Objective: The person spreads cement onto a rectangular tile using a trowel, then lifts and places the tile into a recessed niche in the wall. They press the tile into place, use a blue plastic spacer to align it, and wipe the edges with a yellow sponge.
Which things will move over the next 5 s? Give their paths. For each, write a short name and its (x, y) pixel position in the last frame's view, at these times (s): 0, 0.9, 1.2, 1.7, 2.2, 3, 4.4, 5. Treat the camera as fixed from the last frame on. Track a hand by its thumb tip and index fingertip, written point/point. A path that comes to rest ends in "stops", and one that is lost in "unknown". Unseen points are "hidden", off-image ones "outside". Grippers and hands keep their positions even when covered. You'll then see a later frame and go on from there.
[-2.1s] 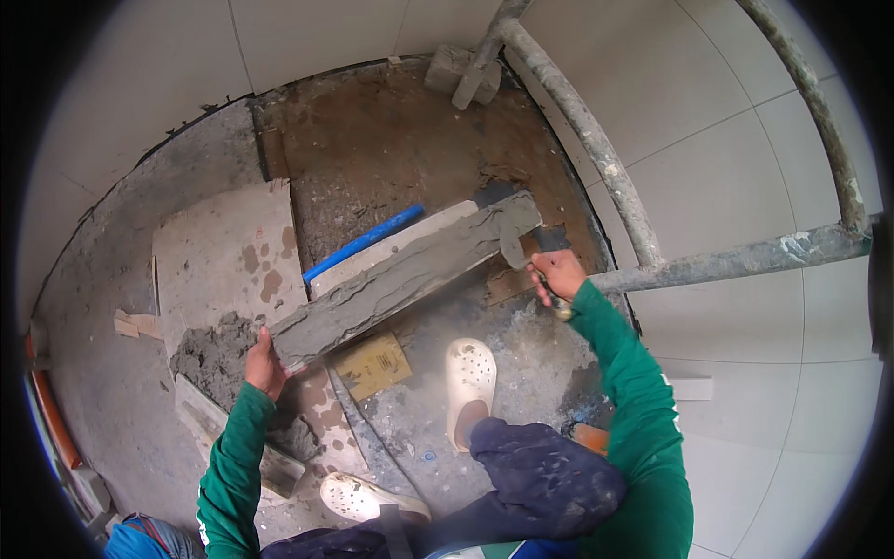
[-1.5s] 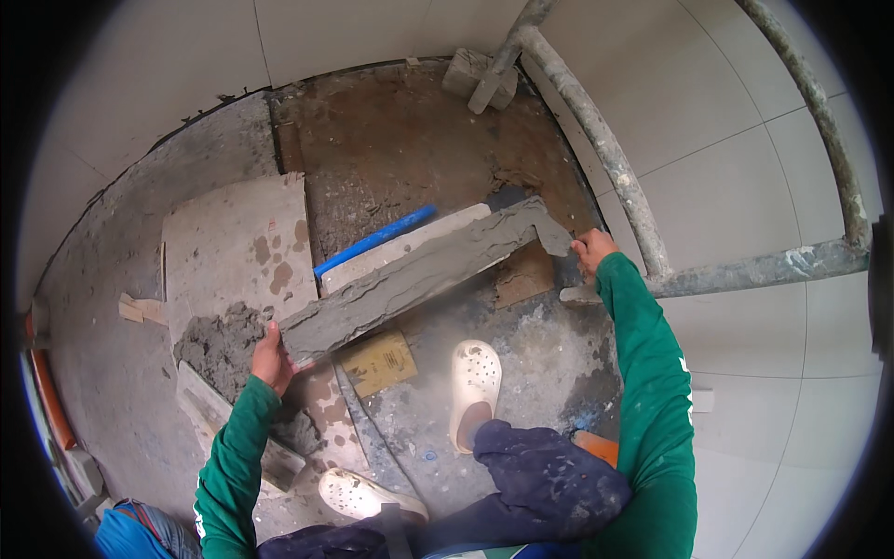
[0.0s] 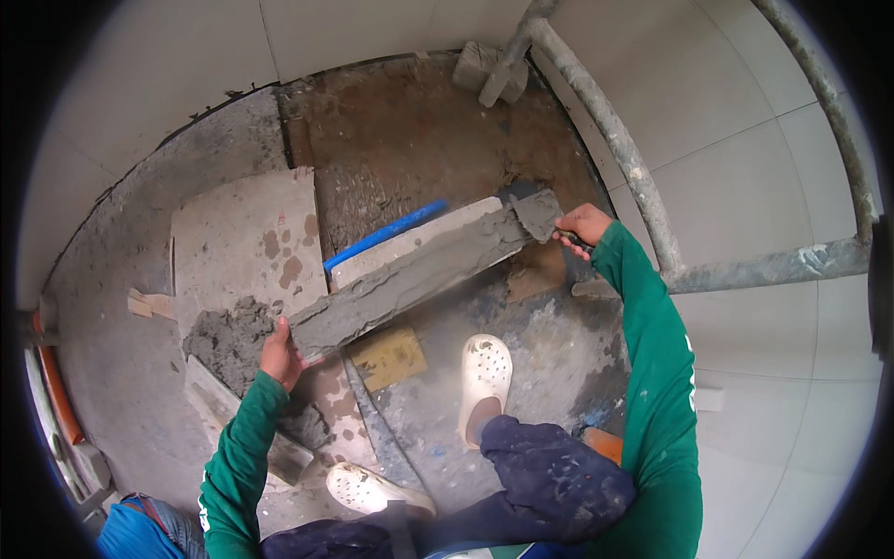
long cement-coated tile: (422, 273) (423, 274) (423, 275) (416, 283) (415, 291) (400, 308) (427, 278) (422, 280)
pointed trowel with yellow-black handle: (550, 225) (495, 253) (500, 253) (539, 199) (527, 212) (427, 278) (525, 330) (503, 323)
left hand: (280, 316)/(303, 323) (281, 321)/(305, 322) (282, 324)/(303, 325) (281, 334)/(305, 332) (286, 347)/(316, 350) (293, 358)/(321, 359) (282, 339)/(313, 344) (278, 336)/(311, 342)
right hand: (558, 226)/(559, 239) (510, 249)/(517, 265) (515, 253)/(521, 265) (558, 191)/(564, 190) (539, 204)/(544, 196) (445, 259)/(455, 254) (515, 352)/(525, 347) (519, 340)/(525, 348)

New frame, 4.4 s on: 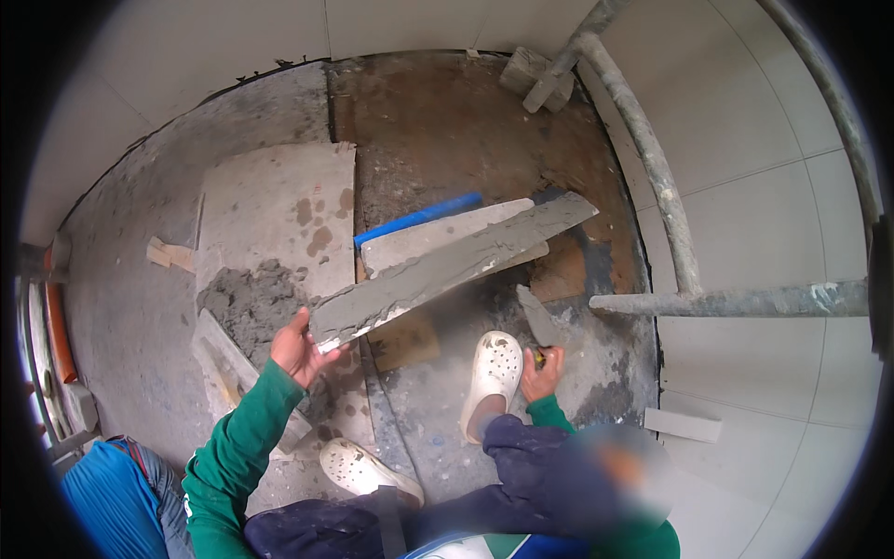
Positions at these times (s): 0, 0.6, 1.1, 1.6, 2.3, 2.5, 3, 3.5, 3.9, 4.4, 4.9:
pointed trowel with yellow-black handle: (541, 333) (522, 320) (529, 282) (574, 264) (594, 257) (592, 243) (584, 253) (568, 266) (581, 262) (540, 273) (512, 301)
left hand: (303, 304)/(332, 314) (299, 301)/(330, 312) (298, 293)/(323, 303) (297, 289)/(320, 298) (298, 292)/(319, 306) (300, 289)/(321, 304) stops
right hand: (528, 352)/(539, 349) (536, 339)/(540, 348) (545, 297)/(558, 300) (584, 276)/(591, 278) (607, 260)/(601, 274) (603, 244)/(600, 259) (599, 252)/(598, 267) (585, 262)/(581, 277) (598, 262)/(592, 275) (558, 269)/(555, 287) (531, 293)/(532, 312)

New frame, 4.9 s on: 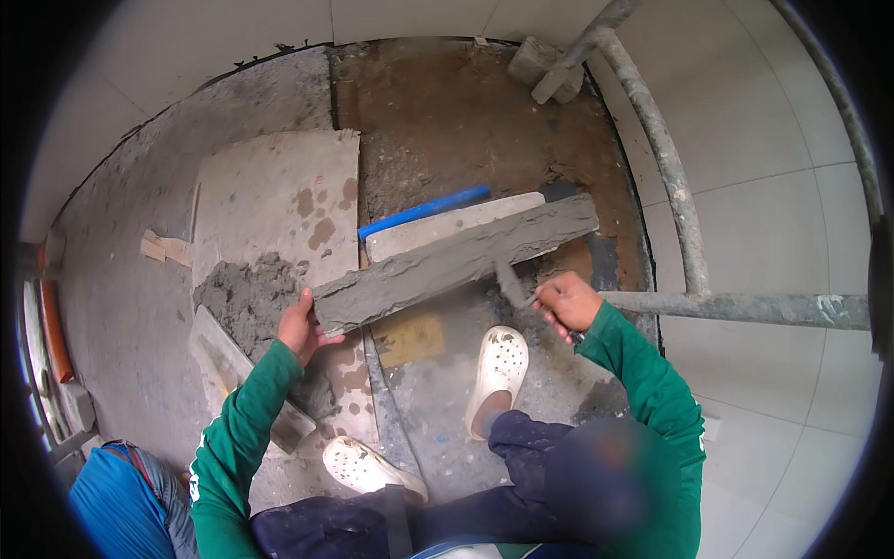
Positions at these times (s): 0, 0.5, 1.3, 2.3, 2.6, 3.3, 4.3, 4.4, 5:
pointed trowel with yellow-black handle: (522, 298) (564, 252) (559, 248) (507, 256) (526, 273) (506, 270) (423, 307) (454, 292) (425, 308)
right hand: (542, 290)/(542, 309) (582, 265)/(588, 262) (584, 257)/(592, 258) (529, 264)/(540, 267) (548, 276)/(557, 275) (522, 274)/(542, 273) (445, 307)/(459, 301) (472, 293)/(489, 289) (449, 299)/(465, 294)

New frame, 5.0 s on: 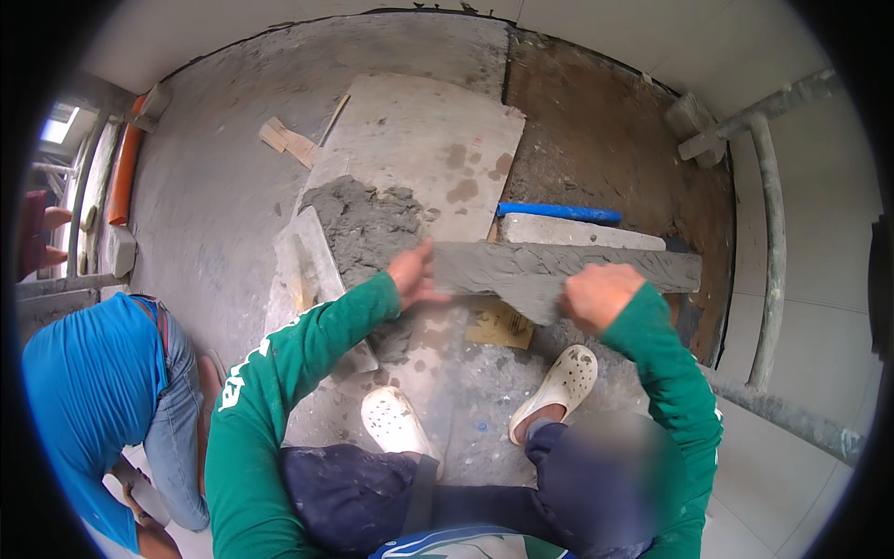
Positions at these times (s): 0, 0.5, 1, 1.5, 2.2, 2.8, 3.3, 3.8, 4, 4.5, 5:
pointed trowel with yellow-black handle: (545, 300) (480, 242) (610, 252) (587, 206) (554, 248) (543, 283) (488, 342) (552, 335) (583, 328) (627, 323) (683, 323)
left hand: (427, 240)/(447, 252) (425, 245)/(443, 253) (425, 248)/(446, 261) (432, 259)/(453, 273) (436, 269)/(456, 280) (431, 259)/(451, 274) (427, 246)/(443, 265) (428, 242)/(446, 260) (426, 230)/(442, 246) (420, 215)/(434, 231) (418, 220)/(433, 234)
right hand: (572, 301)/(585, 303) (514, 227)/(516, 225) (634, 269)/(642, 273) (615, 225)/(629, 224) (571, 227)/(582, 224) (574, 282)/(574, 290) (507, 356)/(506, 351) (570, 343)/(567, 343) (597, 337)/(593, 346) (636, 332)/(629, 343) (687, 331)/(678, 335)

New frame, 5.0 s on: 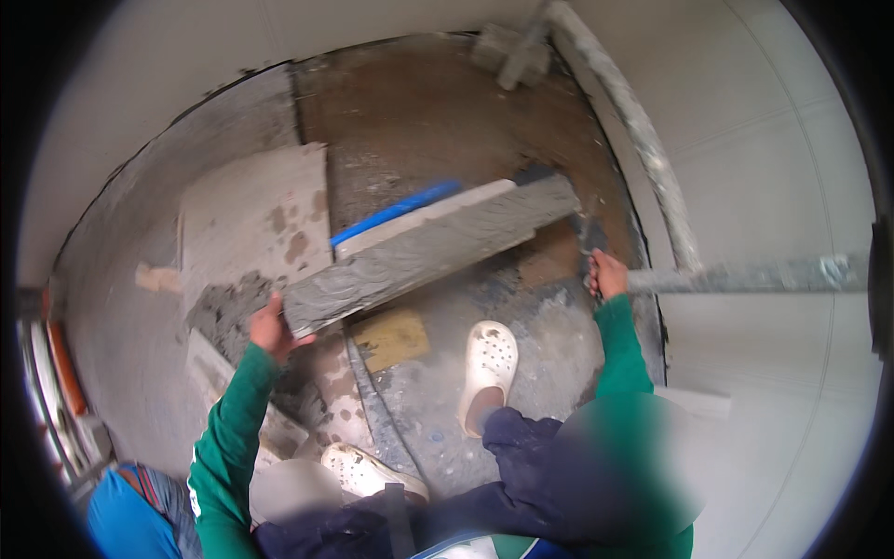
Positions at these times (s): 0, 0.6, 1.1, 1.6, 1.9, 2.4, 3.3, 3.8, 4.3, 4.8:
pointed trowel with yellow-black handle: (587, 252) (376, 202) (274, 248) stops
left hand: (281, 287)/(303, 291) (277, 304)/(287, 301) (269, 413)/(265, 393) (341, 339)/(349, 318) (439, 344)/(445, 327) (530, 338)/(531, 323) (647, 373)/(649, 370) (650, 334)/(640, 318) (643, 326)/(649, 329) (653, 355)/(653, 344)
right hand: (599, 255)/(592, 264) (438, 213)/(430, 190) (331, 207)/(334, 190) (667, 398)/(668, 386) (654, 500)/(659, 492) (609, 473)/(607, 473) (671, 414)/(662, 402) (613, 316)/(614, 291) (630, 312)/(624, 303) (690, 417)/(692, 416)

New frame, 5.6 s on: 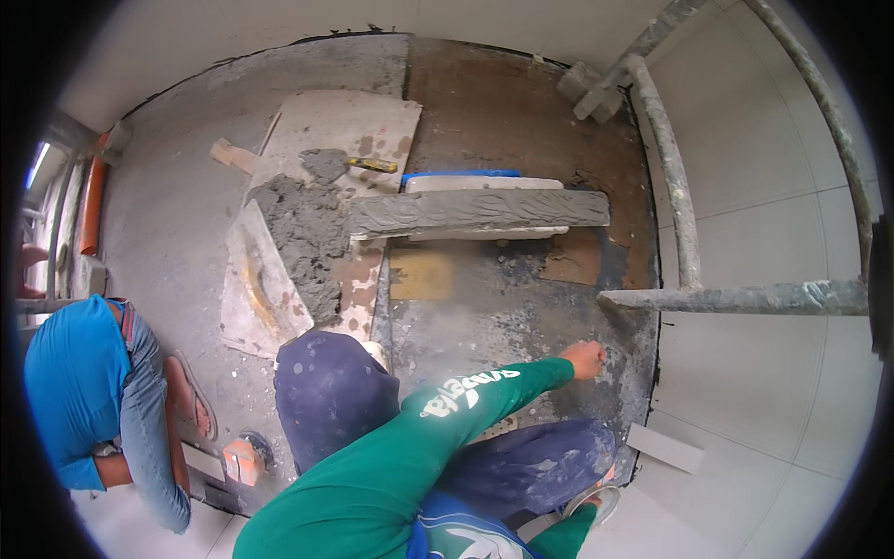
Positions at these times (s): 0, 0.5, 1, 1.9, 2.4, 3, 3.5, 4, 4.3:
long cement-coated tile: (481, 210) (481, 210) (481, 210) (492, 207) (543, 410) hidden hidden hidden hidden
left hand: (595, 363)/(597, 358) (612, 382)/(609, 389) (464, 265)/(471, 269) (294, 218)/(314, 198) outside unknown
right hand: (614, 492)/(605, 499) (618, 383)/(618, 374) (589, 258)/(593, 262) (612, 232)/(605, 227) (586, 382)/(568, 362) unknown

